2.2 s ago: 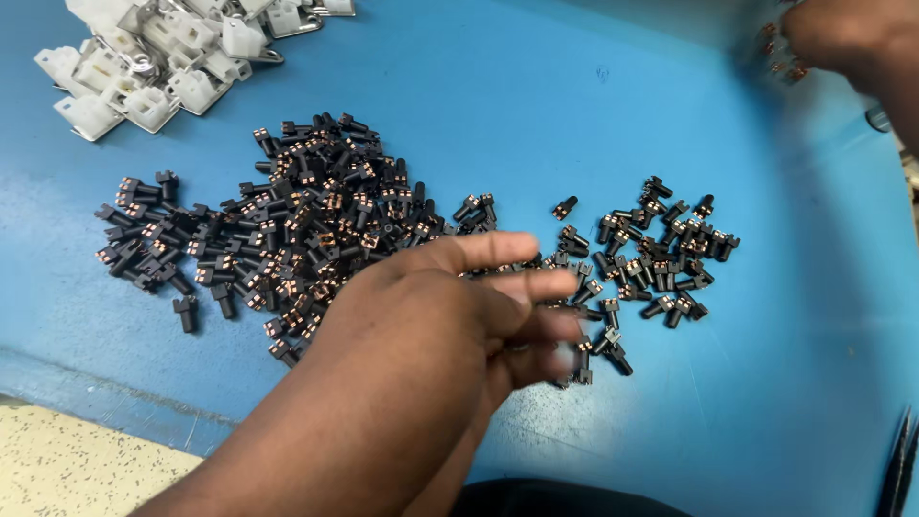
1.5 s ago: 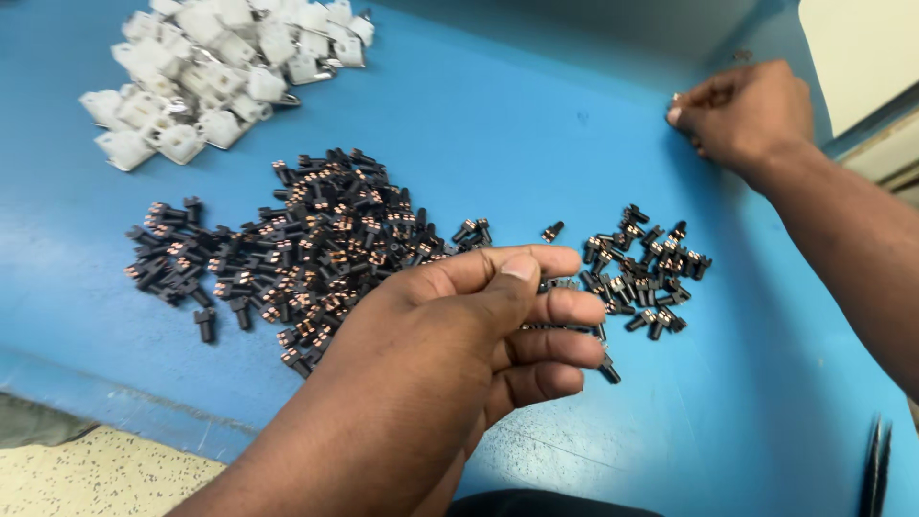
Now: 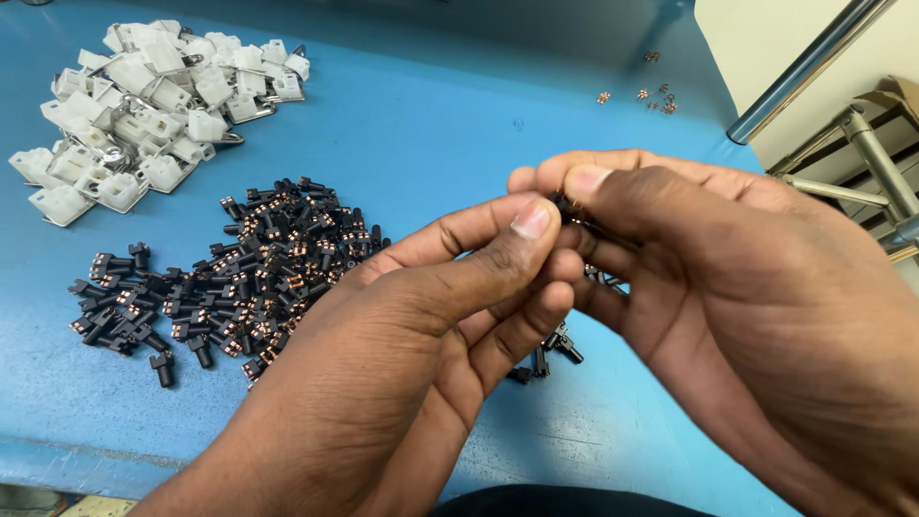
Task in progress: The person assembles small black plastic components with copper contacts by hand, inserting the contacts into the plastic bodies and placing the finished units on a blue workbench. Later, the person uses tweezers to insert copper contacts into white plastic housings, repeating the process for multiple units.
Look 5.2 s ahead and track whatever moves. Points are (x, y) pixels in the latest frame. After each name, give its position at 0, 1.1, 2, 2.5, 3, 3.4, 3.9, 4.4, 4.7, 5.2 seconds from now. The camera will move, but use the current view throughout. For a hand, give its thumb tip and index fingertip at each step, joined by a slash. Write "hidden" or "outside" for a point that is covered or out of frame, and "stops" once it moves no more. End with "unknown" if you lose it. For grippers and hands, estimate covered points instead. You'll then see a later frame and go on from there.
handful of black plastic bodies: hidden hidden hidden (426, 283) (476, 330) (453, 333) (442, 324) (443, 337) (467, 340) (478, 330)
small black plastic body: (563, 208) (650, 252) stops
small black plastic body: hidden hidden hidden hidden hidden (514, 234) (493, 234) (500, 234) (531, 226) (560, 223)
small copper contact: hidden hidden hidden hidden hidden hidden hidden hidden (619, 157) (564, 213)
right hand: (598, 160)/(540, 194) (660, 191)/(651, 201) (657, 189)/(647, 206) (730, 174)/(706, 170) (524, 265)/(517, 259) (625, 143)/(614, 146) (652, 137)/(652, 128) (630, 167)/(635, 162) (642, 156)/(625, 160) (597, 221)/(579, 159)

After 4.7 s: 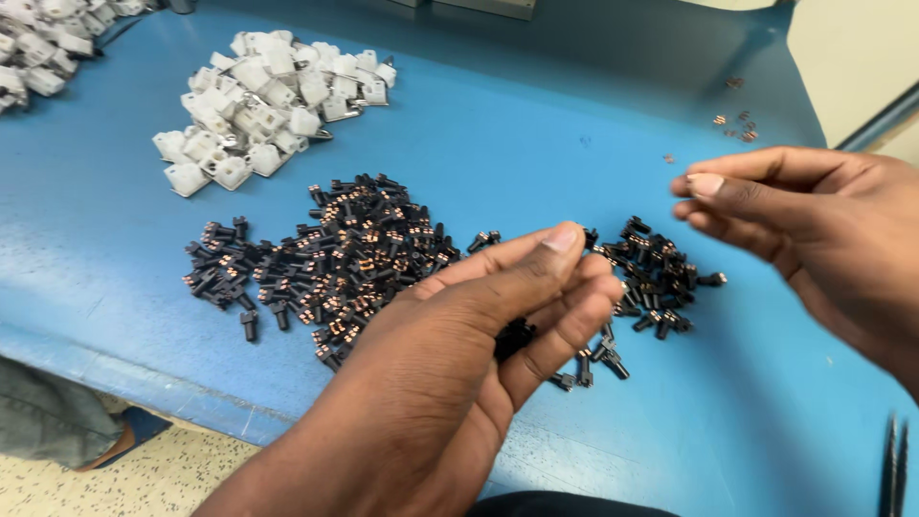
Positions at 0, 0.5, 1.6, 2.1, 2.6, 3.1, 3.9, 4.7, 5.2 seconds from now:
handful of black plastic bodies: (514, 339) (526, 330) (512, 303) (539, 316) (543, 338) (537, 331) (510, 338) (457, 295) (434, 277)
small black plastic body: (589, 237) (620, 236) hidden hidden hidden hidden hidden hidden hidden
small black plastic body: hidden hidden (535, 233) (623, 210) (643, 226) (637, 225) (619, 248) (587, 207) (716, 240)
small copper contact: (686, 180) (624, 225) hidden hidden hidden hidden hidden hidden hidden
small copper contact: hidden hidden hidden (671, 190) (670, 207) (652, 216) (630, 250) hidden hidden
left hand: (546, 248)/(562, 262) (572, 250)/(609, 255) (504, 226)/(535, 247) (590, 198)/(625, 228) (609, 210)/(649, 251) (599, 213)/(635, 249) (585, 229)/(594, 276) (557, 192)/(523, 250) (430, 238)/(436, 246)
right hand: (712, 181)/(693, 183) (658, 236)/(645, 175) (673, 161)/(677, 156) (725, 182)/(687, 205) (713, 188)/(665, 227) (696, 196)/(699, 254) (660, 228)/(642, 264) (605, 195)/(583, 183) (728, 229)/(733, 231)

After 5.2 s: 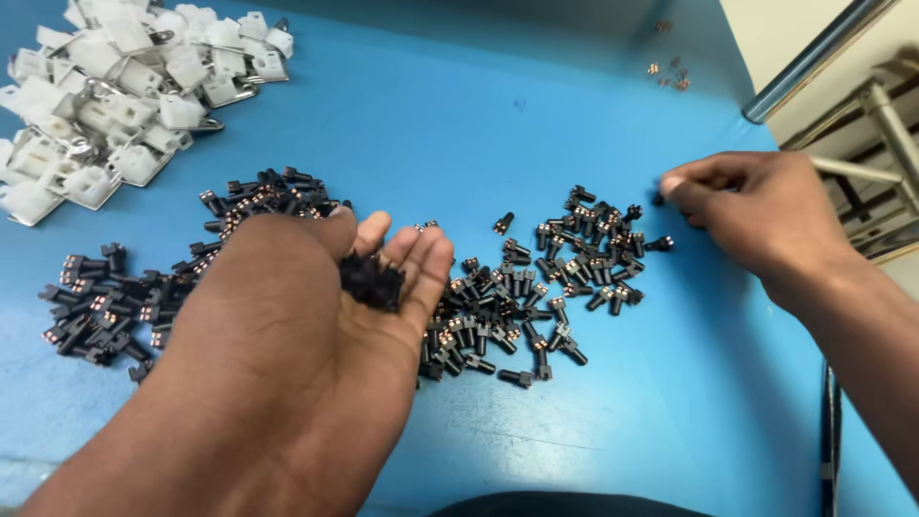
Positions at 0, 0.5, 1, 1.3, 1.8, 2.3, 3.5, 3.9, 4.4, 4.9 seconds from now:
handful of black plastic bodies: (372, 281) (449, 307) (473, 316) (437, 347) (449, 330) (482, 313) (434, 338) (431, 308) (457, 338) (466, 353)
small black plastic body: hidden (465, 242) (530, 223) (537, 218) (549, 210) (561, 201) (458, 213) stops
small copper contact: hidden hidden hidden (592, 111) (586, 143) (574, 205) hidden hidden hidden hidden
left hand: (360, 238)/(369, 245) (438, 195)/(476, 239) (496, 212)/(518, 238) (465, 247)/(473, 256) (478, 233)/(498, 234) (515, 204)/(559, 215) (401, 212)/(459, 264) (423, 170)/(492, 219) (482, 212)/(524, 214) (496, 218)/(539, 224)
right hand: (670, 185)/(674, 186) (669, 54)/(669, 61) (621, 96)/(635, 93) (654, 128)/(655, 105) (596, 123)/(598, 107) (637, 174)/(592, 171) (594, 117)/(596, 91) (631, 115)/(611, 126) (594, 169)/(517, 183) (615, 183)/(545, 191)

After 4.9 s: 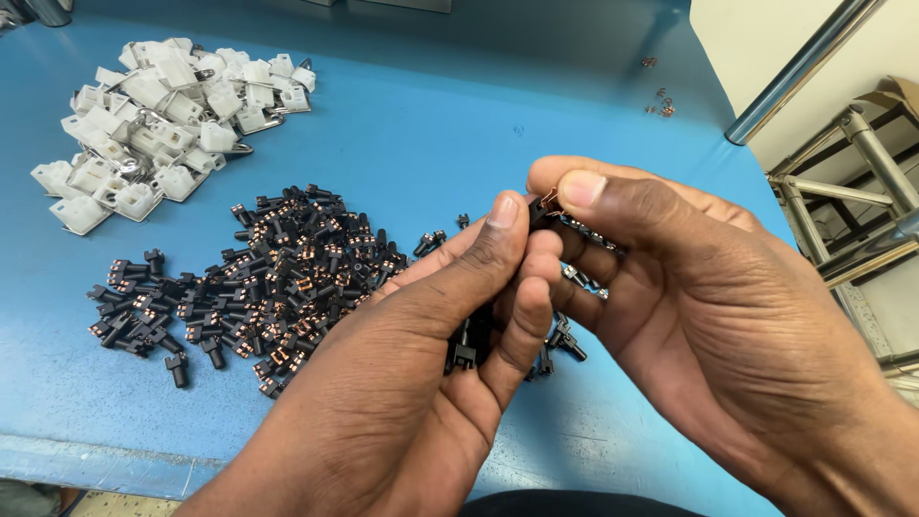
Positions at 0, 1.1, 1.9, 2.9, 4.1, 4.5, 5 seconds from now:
handful of black plastic bodies: (471, 339) (447, 328) (451, 331) (461, 331) (400, 334) (422, 321) (419, 322)
small black plastic body: (538, 214) (515, 190) (508, 192) stops
small black plastic body: hidden hidden (488, 246) (528, 226) (485, 214) stops
small copper contact: hidden hidden (505, 120) (534, 216) hidden hidden hidden
small copper contact: hidden hidden (557, 178) hidden hidden (516, 185) (489, 214)
left hand: (496, 215)/(534, 223) (425, 266)/(455, 268) (460, 247)/(489, 263) (490, 222)/(523, 260) (376, 253)/(410, 263) (432, 220)/(452, 232) (451, 213)/(479, 226)
right hand: (598, 183)/(539, 195) (544, 174)/(540, 176) (657, 138)/(651, 128) (565, 212)/(541, 204) (571, 188)/(564, 173) (558, 173)/(532, 174) (530, 206)/(503, 215)

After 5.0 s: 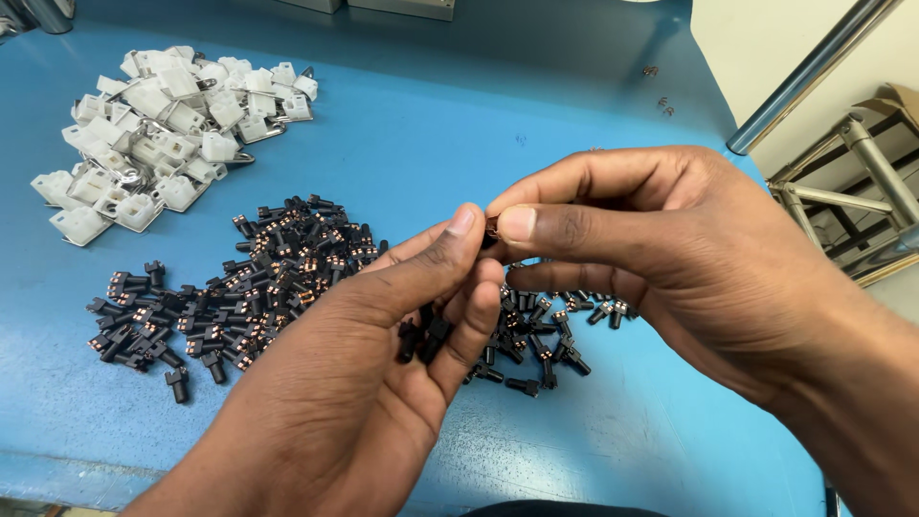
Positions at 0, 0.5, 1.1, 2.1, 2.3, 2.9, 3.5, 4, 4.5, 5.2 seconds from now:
handful of black plastic bodies: (422, 336) (422, 341) (437, 321) (469, 324) (477, 315) (445, 353) (465, 356) (489, 360) hidden hidden
small black plastic body: (488, 236) (504, 228) (523, 219) stops
small black plastic body: hidden hidden hidden (508, 201) (513, 181) (522, 197) (527, 206) stops
small black plastic body: hidden hidden hidden hidden hidden hidden hidden (561, 237) (544, 255) (535, 289)
small copper contact: (596, 151) (596, 151) (598, 153) (528, 195) (530, 179) hidden hidden hidden hidden hidden
small copper contact: hidden hidden hidden hidden hidden hidden hidden (580, 211) (553, 251) hidden
left hand: (455, 227)/(483, 239) (436, 242)/(466, 255) (431, 240)/(461, 257) (462, 181)/(520, 204) (465, 167)/(514, 191) (446, 287)/(446, 287) (450, 251)/(485, 291) (513, 232)/(555, 250) (507, 254)/(541, 253) (500, 274)/(532, 298)
right hand: (535, 221)/(507, 228) (488, 243)/(468, 235) (604, 163)/(615, 164) (573, 177)/(521, 192) (571, 173)/(527, 178) (545, 198)/(549, 185) (599, 168)/(608, 169) (618, 180)/(578, 222) (583, 206)/(565, 253) (569, 252)/(550, 295)

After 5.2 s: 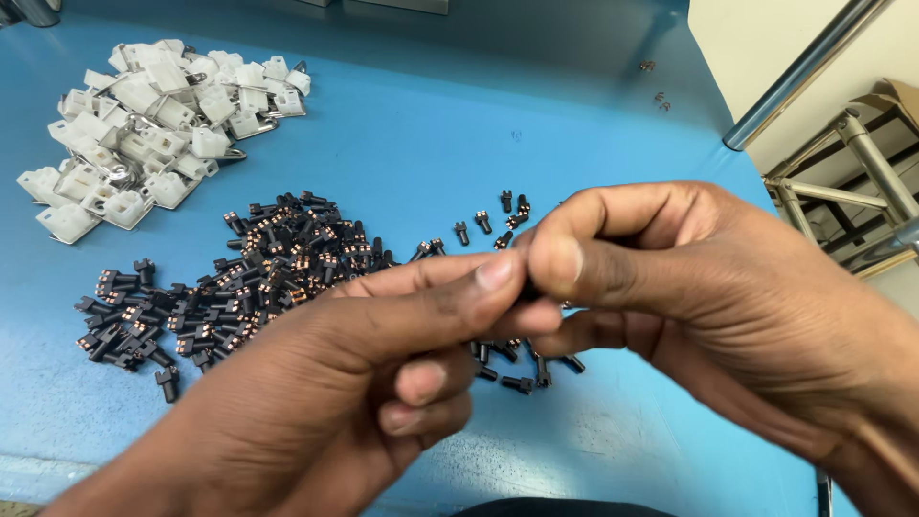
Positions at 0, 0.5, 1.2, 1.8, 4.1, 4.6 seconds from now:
small black plastic body: (528, 287) (535, 242) (541, 207) stops
small black plastic body: hidden hidden (475, 305) (506, 211) (557, 218) (557, 218)
left hand: (492, 273)/(526, 296) (484, 256)/(502, 267) (443, 244)/(469, 281) (470, 197)/(505, 218) unknown
right hand: (562, 249)/(544, 293) (535, 274)/(514, 255) (669, 101)/(682, 101) (649, 163)/(610, 173) (634, 165)/(625, 187) (635, 164)/(626, 186)

